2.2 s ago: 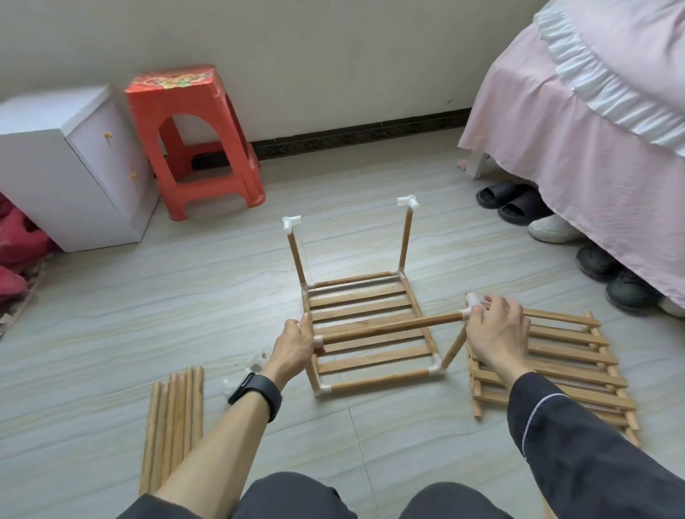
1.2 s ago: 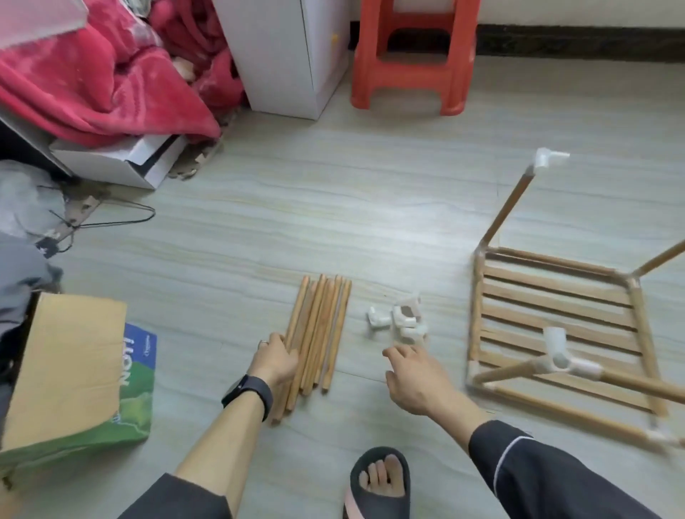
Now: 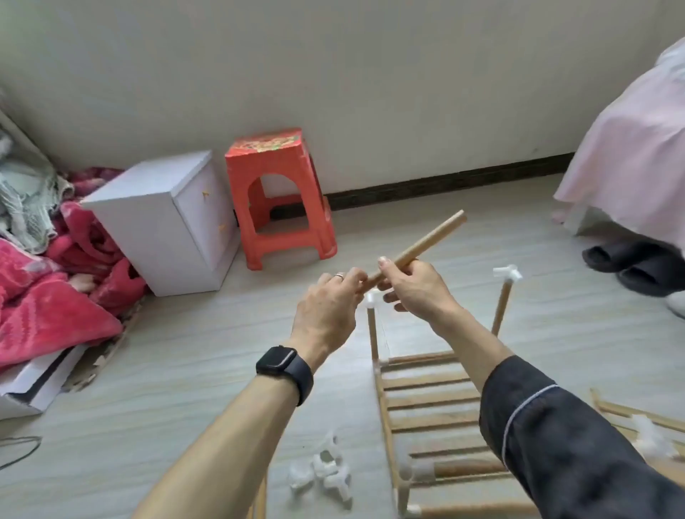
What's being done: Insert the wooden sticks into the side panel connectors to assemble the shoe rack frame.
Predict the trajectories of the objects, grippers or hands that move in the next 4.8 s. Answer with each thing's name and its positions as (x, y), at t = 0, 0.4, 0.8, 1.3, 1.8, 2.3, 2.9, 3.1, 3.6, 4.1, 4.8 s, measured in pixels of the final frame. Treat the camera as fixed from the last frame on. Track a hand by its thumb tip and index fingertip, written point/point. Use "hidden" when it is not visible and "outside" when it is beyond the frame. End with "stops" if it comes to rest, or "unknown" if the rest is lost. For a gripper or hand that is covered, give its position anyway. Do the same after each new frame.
wooden shoe rack frame with white connectors: (439, 401) (439, 401) (438, 398) (438, 400) (439, 399) (440, 398) (440, 397) (440, 395) (451, 393) (449, 391) (451, 397)
round wooden stick: (407, 257) (456, 285) (446, 289) (468, 285) (461, 280) (451, 284) (439, 284) (439, 285) (442, 284) (443, 280) (443, 275)
left hand: (361, 291)/(363, 278) (382, 293)/(371, 278) (378, 279)/(381, 293) (378, 283)/(381, 297) (375, 278)/(380, 291) (363, 279)/(373, 289) (359, 281)/(368, 295) (366, 281)/(374, 297) (380, 282)/(381, 293) (395, 286)/(377, 294) (397, 285)/(381, 290)
right hand: (382, 255)/(379, 277) (450, 278)/(444, 289) (455, 287)/(439, 291) (471, 277)/(458, 286) (468, 270)/(453, 281) (460, 275)/(445, 287) (435, 273)/(427, 287) (439, 274)/(427, 289) (521, 235)/(519, 242) (508, 261)/(497, 271) (510, 259)/(497, 268)

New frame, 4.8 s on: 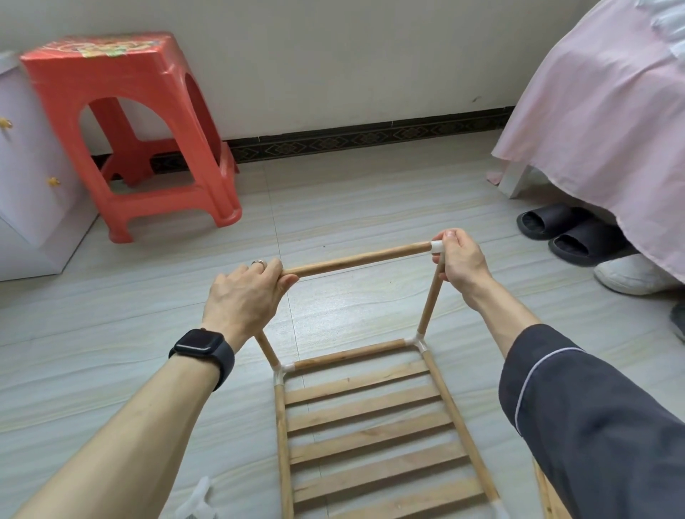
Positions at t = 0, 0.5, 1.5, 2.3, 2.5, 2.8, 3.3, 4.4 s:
wooden shoe rack frame with white connectors: (371, 412) (368, 419) (376, 466) (388, 463) (385, 460) (387, 462) (388, 458) (381, 456)
round wooden stick: (359, 259) (361, 265) (368, 315) (395, 300) (391, 295) (387, 293) (386, 287) (376, 279)
left hand: (292, 273)/(272, 279) (305, 270)/(283, 278) outside/(266, 515) outside outside outside outside outside
right hand: (450, 231)/(433, 243) (447, 242)/(433, 255) outside/(565, 508) outside outside outside (591, 514)/(582, 514) (584, 513)/(576, 516)

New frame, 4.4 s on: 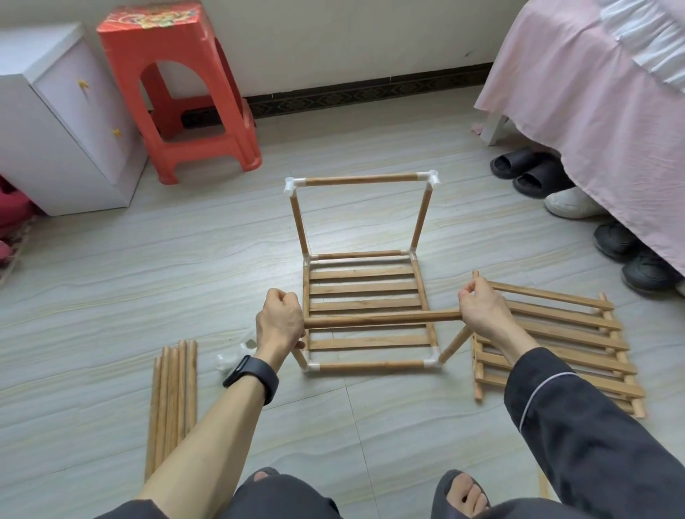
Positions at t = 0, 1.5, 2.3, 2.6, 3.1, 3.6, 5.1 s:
wooden shoe rack frame with white connectors: (366, 296) (386, 283) (378, 317) stops
round wooden stick: (361, 179) (381, 191) stops
slatted wooden shelf panel: (557, 338) (578, 330) (477, 163) (390, 201) (380, 204) (387, 246) (390, 257)
left hand: (287, 296)/(294, 305) (503, 302)/(483, 309) (351, 192)/(343, 206) (279, 224)/(278, 226) (282, 224)/(282, 230) (300, 260)/(308, 270) (297, 283)/(301, 297)
right hand: (464, 290)/(461, 294) (535, 336)/(540, 337) (536, 202)/(499, 202) (446, 261)/(437, 250) (500, 219)/(501, 243) (477, 269)/(472, 285) (477, 293)/(463, 301)

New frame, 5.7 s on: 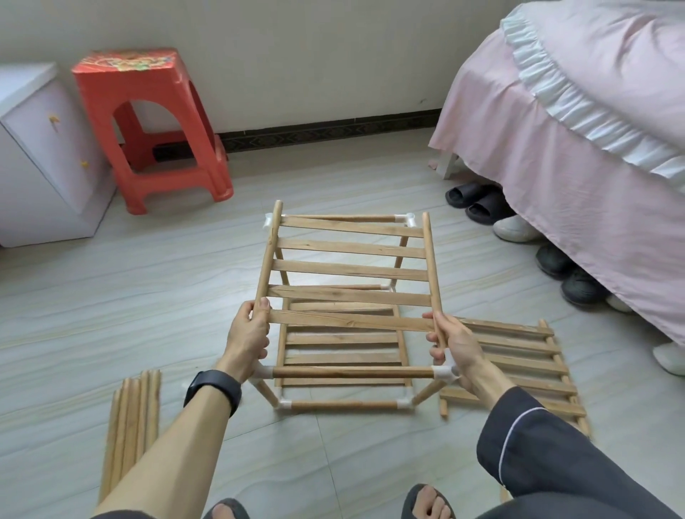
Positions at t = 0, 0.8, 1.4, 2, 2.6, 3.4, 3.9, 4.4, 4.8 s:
slatted wooden shelf panel: (351, 275) (355, 279) (357, 283) (357, 286) (358, 291) (357, 293) (353, 293) (353, 294) (357, 289)
left hand: (265, 296)/(270, 310) (272, 299)/(276, 314) (277, 304)/(279, 317) (274, 305)/(277, 320) (271, 316)/(283, 326) (264, 315)/(274, 327) (260, 314)/(271, 336) (254, 322)/(266, 343) (266, 321)/(279, 337)
right hand: (437, 311)/(422, 319) (447, 310)/(437, 325) (457, 322)/(440, 326) (449, 321)/(439, 330) (437, 314)/(439, 334) (436, 318)/(444, 338) (437, 315)/(442, 331) (439, 314)/(443, 328) (357, 355)/(377, 317)

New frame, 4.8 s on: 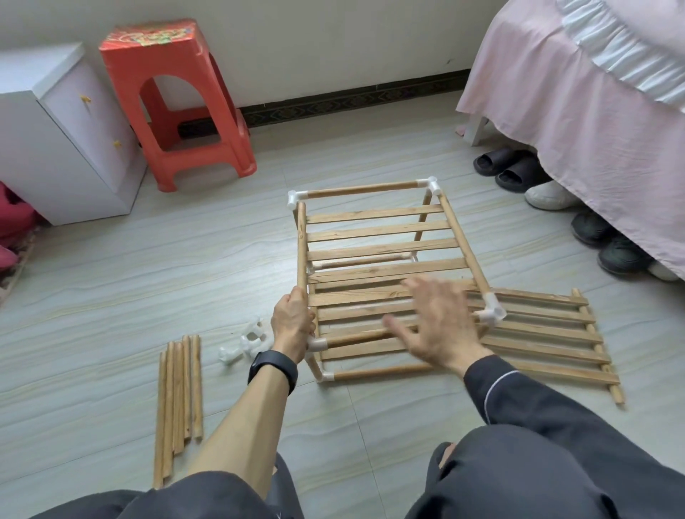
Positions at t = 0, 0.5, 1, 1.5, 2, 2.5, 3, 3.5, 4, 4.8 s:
wooden shoe rack frame with white connectors: (380, 294) (372, 284) (373, 284) (370, 281) (370, 280) (375, 274) (377, 269) (376, 269) (378, 267) (380, 264)
round wooden stick: (364, 188) (364, 188) (364, 188) (364, 188) (364, 188) (364, 188) (364, 188) (364, 188) (364, 188) (327, 182)
slatted wooden shelf panel: (385, 255) (379, 247) (378, 246) (372, 243) (374, 242) (377, 236) (376, 237) (379, 236) stops
left hand: (297, 287)/(309, 302) (306, 288)/(322, 294) (303, 278)/(322, 295) (307, 277)/(324, 293) (318, 285)/(304, 289) (352, 293)/(338, 285) (344, 285)/(337, 294) (338, 286)/(331, 285) (338, 281)/(333, 280) (318, 240)/(317, 223)
right hand: (386, 317)/(405, 282) (361, 336)/(346, 285) (361, 340)/(347, 286) (365, 335)/(347, 282) (361, 329)/(350, 280) (377, 312)/(371, 272) (380, 308)/(376, 283) (441, 295)/(433, 271) (444, 286)/(435, 271) (438, 254)/(488, 223)

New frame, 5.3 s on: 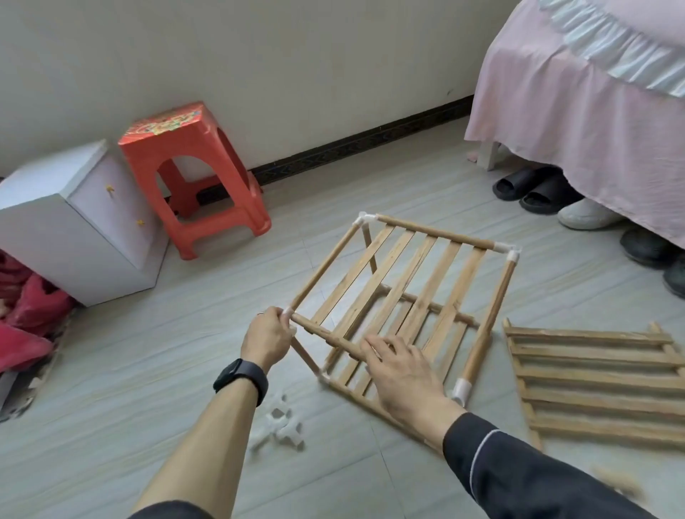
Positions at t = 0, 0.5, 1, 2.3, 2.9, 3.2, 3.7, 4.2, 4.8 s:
wooden shoe rack frame with white connectors: (398, 326) (412, 316) (430, 309) (407, 369) (407, 361) (411, 366) (421, 358) (413, 346) (418, 339)
round wooden stick: (324, 266) (356, 314) (390, 323) (446, 420) (441, 424) (441, 424) (450, 414) (426, 393) (415, 385)
slatted wooden shelf panel: (398, 294) (409, 279) (431, 277) (408, 326) (409, 325) (411, 327) (418, 319) (410, 307) (410, 300)
left hand: (287, 312)/(285, 319) (402, 387)/(407, 386) (333, 326)/(327, 308) (334, 402)/(315, 373) (316, 373)/(330, 391) (314, 376)/(319, 377) (359, 408)/(359, 376) (338, 383)/(348, 358) (560, 397)/(527, 379)
right hand: (378, 363)/(363, 337) (464, 315)/(455, 311) (424, 349)/(450, 297) (362, 362)/(388, 381) (372, 362)/(401, 381) (362, 398)/(391, 370) (411, 419)/(399, 365) (407, 385)/(412, 342) (510, 319)/(514, 342)

